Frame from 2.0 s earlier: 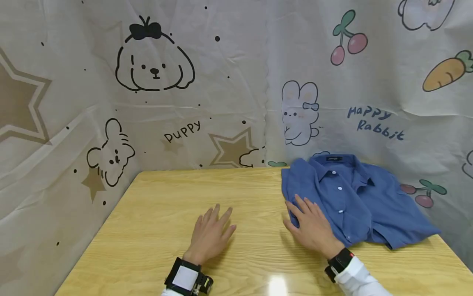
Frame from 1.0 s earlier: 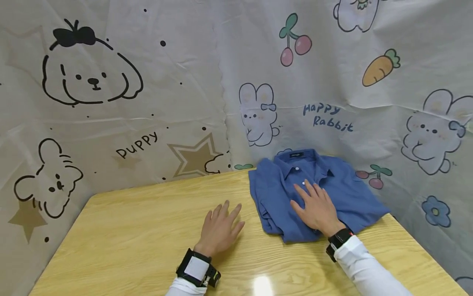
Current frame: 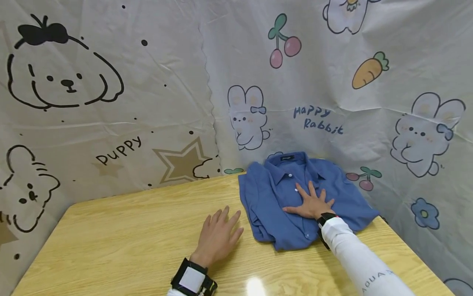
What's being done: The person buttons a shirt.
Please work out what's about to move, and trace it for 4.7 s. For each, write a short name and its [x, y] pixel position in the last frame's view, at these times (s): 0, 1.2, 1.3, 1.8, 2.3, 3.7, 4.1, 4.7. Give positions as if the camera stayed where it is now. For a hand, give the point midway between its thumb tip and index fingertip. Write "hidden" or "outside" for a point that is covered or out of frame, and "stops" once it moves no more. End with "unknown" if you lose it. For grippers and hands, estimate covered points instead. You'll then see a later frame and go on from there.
blue button-up shirt: [302, 201] [287, 209] [281, 210] [249, 223] [221, 236] [208, 243] stops
left hand: [236, 217] [221, 219] [216, 219] [189, 225] [167, 232] [151, 236] [137, 239] [120, 242]
right hand: [284, 193] [271, 195] [265, 195] [233, 205] [203, 216] [187, 236] [183, 224] [162, 209]

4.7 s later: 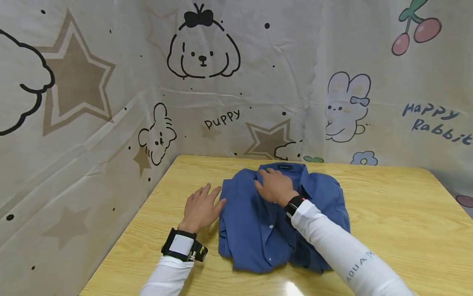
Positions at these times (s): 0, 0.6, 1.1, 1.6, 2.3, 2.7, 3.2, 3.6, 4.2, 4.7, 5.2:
blue button-up shirt: [282, 217] [282, 217] [282, 217] [282, 217] [282, 217] [283, 214] [278, 214] [277, 213] [278, 214] [277, 212] [274, 213]
left hand: [218, 192] [213, 190] [210, 190] [218, 190] [222, 192] [222, 192] [220, 181] [238, 173] [239, 182] [207, 182] [168, 188]
right hand: [251, 176] [238, 173] [231, 174] [230, 176] [232, 180] [233, 177] [234, 163] [240, 157] [249, 154] [253, 151] [242, 153]

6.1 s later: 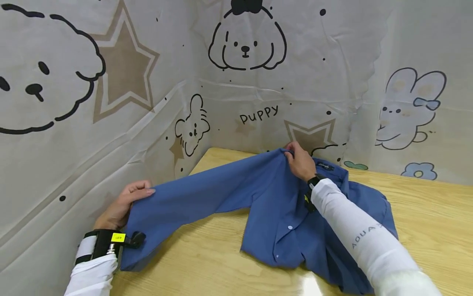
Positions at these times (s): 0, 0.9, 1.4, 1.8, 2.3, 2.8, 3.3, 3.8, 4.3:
left hand: [150, 194] [155, 207] [162, 209] [179, 216] [180, 220] [180, 219] [187, 211] [197, 201] [243, 186]
right hand: [279, 151] [276, 148] [264, 154] [248, 177] [248, 184] [255, 187] [255, 186] [258, 178] [296, 171]

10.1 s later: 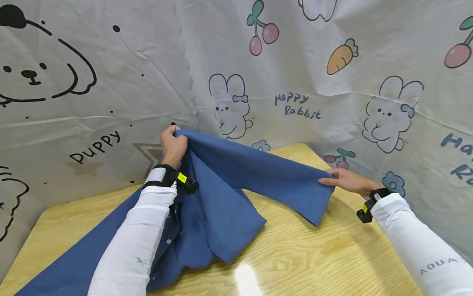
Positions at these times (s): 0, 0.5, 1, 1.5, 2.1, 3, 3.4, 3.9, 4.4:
blue button-up shirt: [194, 208] [197, 206] [204, 207] [203, 212] stops
left hand: [178, 139] [190, 131] [221, 139] [234, 160] [205, 162] [136, 199] [126, 235] [128, 264] [137, 263]
right hand: [317, 182] [334, 183] [352, 219] [363, 228] [300, 199] [255, 203] [251, 214] [248, 215] [221, 203]

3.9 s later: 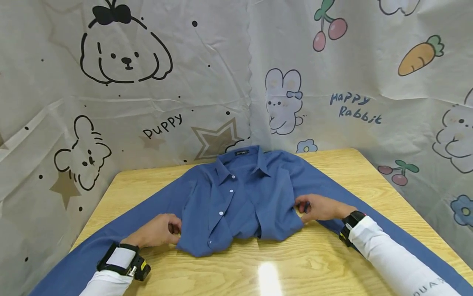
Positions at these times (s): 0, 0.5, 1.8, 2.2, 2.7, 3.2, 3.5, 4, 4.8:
blue button-up shirt: [242, 201] [244, 201] [240, 200] [239, 201] [239, 204] [237, 205] [237, 204] [238, 206] [236, 209]
left hand: [180, 234] [186, 234] [180, 224] [181, 223] [194, 230] [196, 238] [199, 238] [195, 237] [178, 234]
right hand: [290, 212] [264, 195] [215, 195] stops

